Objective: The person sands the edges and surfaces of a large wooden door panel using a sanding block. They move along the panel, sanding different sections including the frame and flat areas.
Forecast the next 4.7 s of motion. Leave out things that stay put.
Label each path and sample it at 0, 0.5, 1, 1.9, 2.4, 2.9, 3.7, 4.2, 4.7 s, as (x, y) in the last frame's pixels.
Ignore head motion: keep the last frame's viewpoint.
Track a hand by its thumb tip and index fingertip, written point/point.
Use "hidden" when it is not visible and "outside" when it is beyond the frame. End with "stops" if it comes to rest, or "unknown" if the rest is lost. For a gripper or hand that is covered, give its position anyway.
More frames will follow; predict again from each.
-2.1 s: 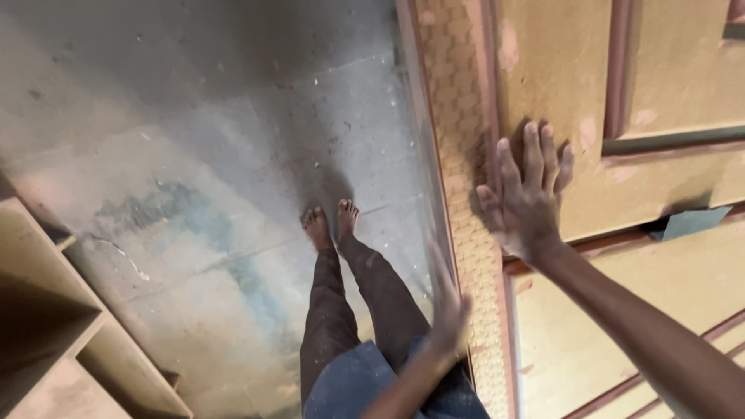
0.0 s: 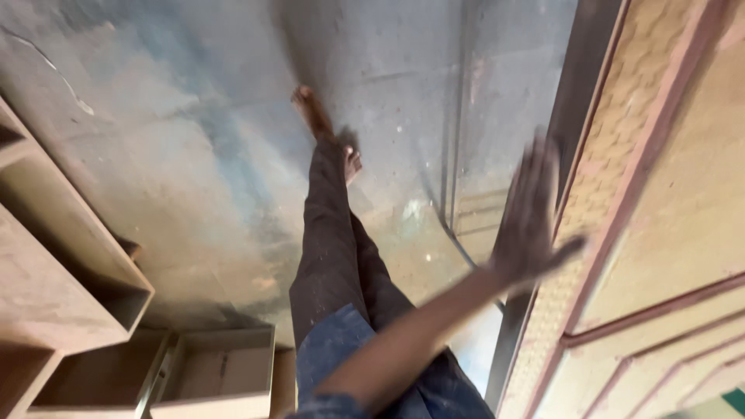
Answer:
dark folded sandpaper: hidden (538, 172) (589, 21) (597, 26) hidden hidden hidden outside outside
left hand: (571, 251)/(535, 182) (589, 238)/(547, 159) (634, 100)/(572, 30) (694, 50)/outside outside outside unknown

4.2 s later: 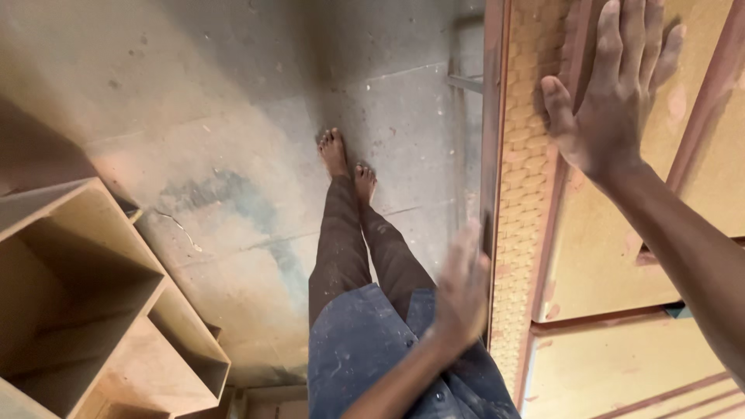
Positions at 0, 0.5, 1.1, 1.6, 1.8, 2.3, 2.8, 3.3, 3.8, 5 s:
dark folded sandpaper: (485, 236) (480, 201) (486, 141) (492, 75) outside hidden hidden hidden hidden (493, 231)
left hand: (480, 254)/(469, 225) (484, 211)/(462, 185) (519, 63)/(486, 13) (540, 127)/(486, 62) (553, 71)/(489, 1) outside outside outside outside (526, 269)/(481, 197)

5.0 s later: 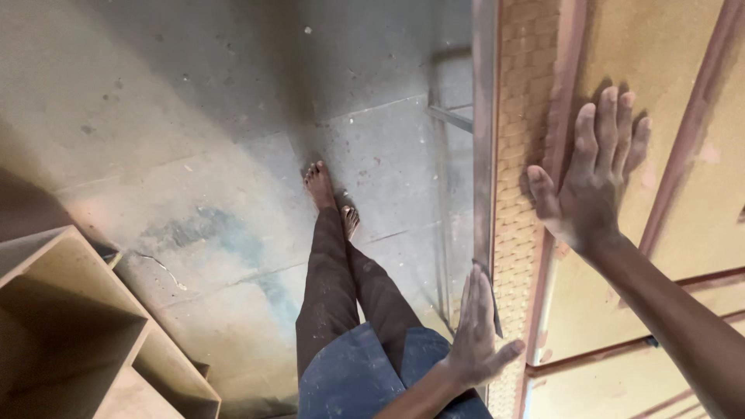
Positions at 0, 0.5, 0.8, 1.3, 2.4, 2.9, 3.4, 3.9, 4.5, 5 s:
left hand: (527, 343)/(479, 267) (527, 265)/(488, 210) (529, 174)/(483, 118) (520, 255)/(475, 190) (503, 347)/(466, 286) (521, 308)/(470, 239) (523, 246)/(468, 185) (495, 134)/(455, 94) (515, 200)/(472, 139) (517, 200)/(470, 145)
right hand: (533, 171)/(591, 112) (533, 165)/(594, 107) (534, 167)/(592, 108) (535, 173)/(590, 113) (529, 175)/(583, 111) (532, 184)/(578, 125) (530, 176)/(584, 112) (533, 169)/(587, 109) stops

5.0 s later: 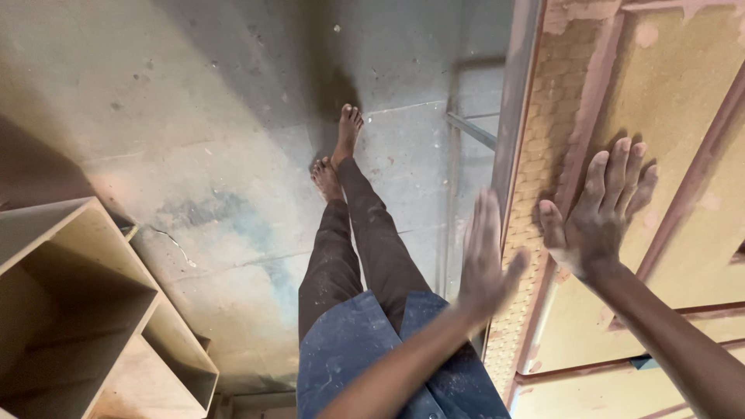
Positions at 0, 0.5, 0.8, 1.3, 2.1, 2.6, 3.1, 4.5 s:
left hand: (532, 232)/(494, 174) (514, 199)/(490, 156) (552, 101)/(511, 45) (576, 85)/(510, 27) (580, 1)/outside outside outside outside
right hand: (548, 200)/(606, 154) (546, 198)/(603, 150) (549, 200)/(607, 150) (545, 202)/(604, 152) (544, 200)/(605, 148) (543, 197)/(604, 147) (541, 203)/(600, 153) outside

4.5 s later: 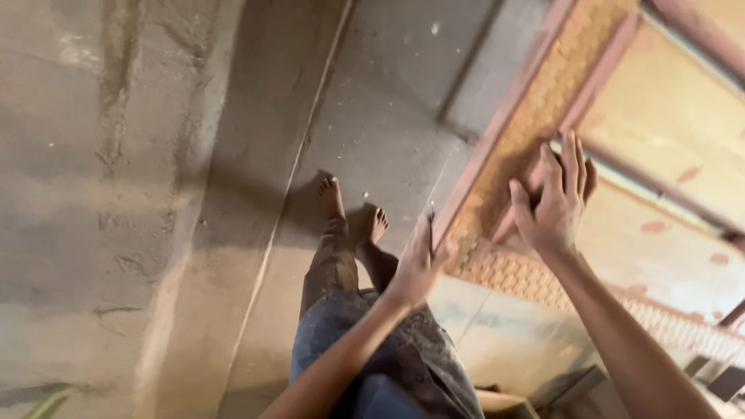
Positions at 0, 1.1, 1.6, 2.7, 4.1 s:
dark folded sandpaper: (432, 232) (438, 240) (430, 265) (430, 259) (408, 284)
left hand: (456, 254)/(424, 220) (471, 279)/(432, 215) (445, 272)/(428, 236) (443, 269)/(419, 237) (414, 315)/(399, 273)
right hand: (517, 185)/(548, 149) (520, 189)/(548, 155) (519, 189)/(548, 151) (523, 195)/(547, 159) (528, 196)/(551, 164)

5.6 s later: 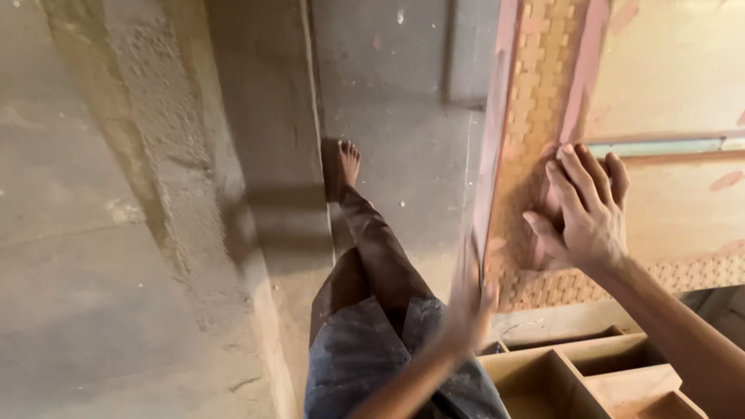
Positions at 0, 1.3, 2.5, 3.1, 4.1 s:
dark folded sandpaper: (476, 258) outside outside hidden hidden
left hand: (496, 216)/(473, 167) outside outside outside outside
right hand: (526, 201)/(551, 155) (528, 198)/(553, 152) outside outside outside

